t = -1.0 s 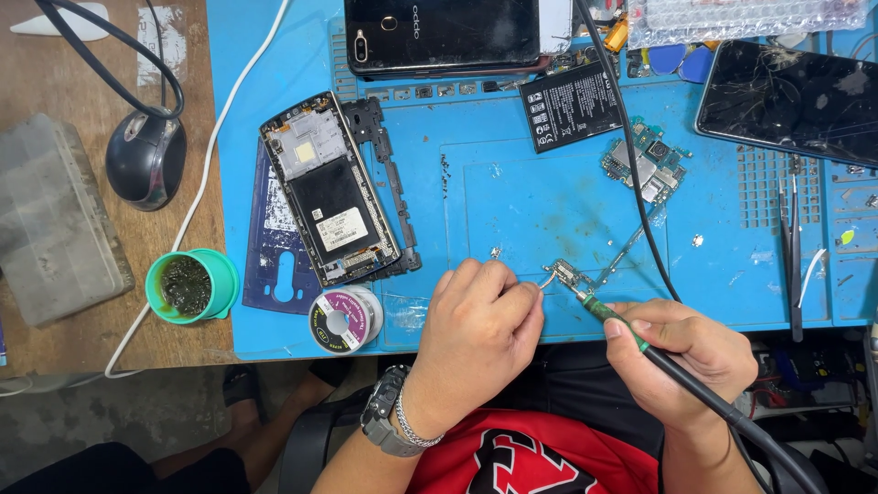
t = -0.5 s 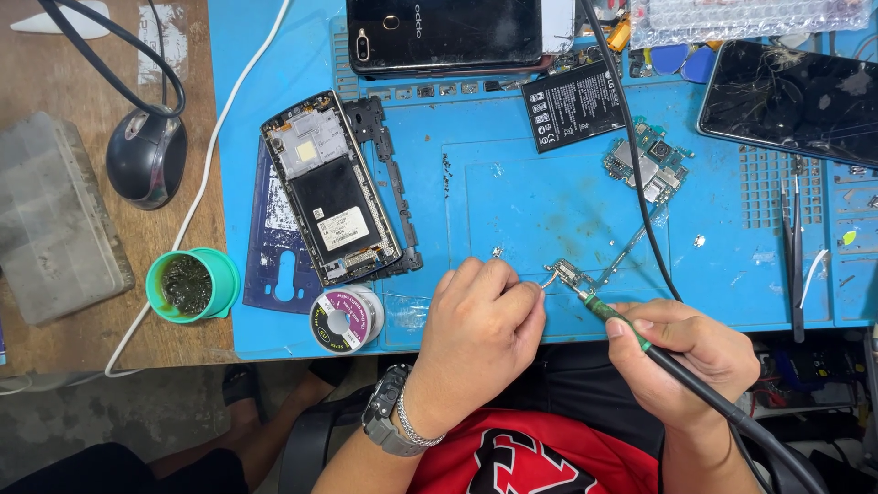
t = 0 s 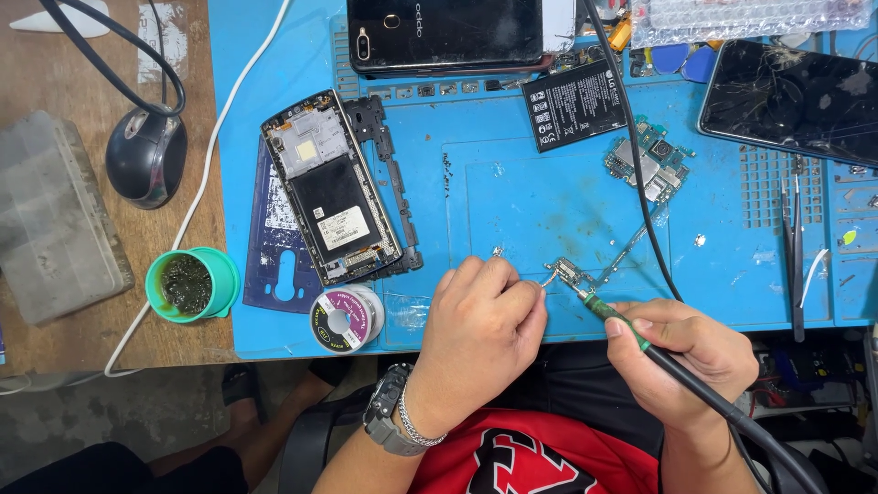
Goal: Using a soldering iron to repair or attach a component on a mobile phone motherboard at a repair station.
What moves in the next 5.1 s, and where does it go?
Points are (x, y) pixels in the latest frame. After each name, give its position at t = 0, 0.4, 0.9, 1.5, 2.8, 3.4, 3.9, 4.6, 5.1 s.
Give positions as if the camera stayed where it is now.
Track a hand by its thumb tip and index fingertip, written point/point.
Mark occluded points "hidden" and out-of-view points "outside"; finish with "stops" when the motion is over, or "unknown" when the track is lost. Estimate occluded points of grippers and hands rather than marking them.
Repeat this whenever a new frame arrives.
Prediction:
left hand: (540, 288)/(518, 317) (540, 287)/(518, 316) (540, 287)/(518, 316) (541, 288)/(520, 315) (543, 290)/(527, 314) (543, 288)/(534, 302) (544, 289)/(533, 307) (545, 287)/(536, 303) (545, 287)/(538, 301)

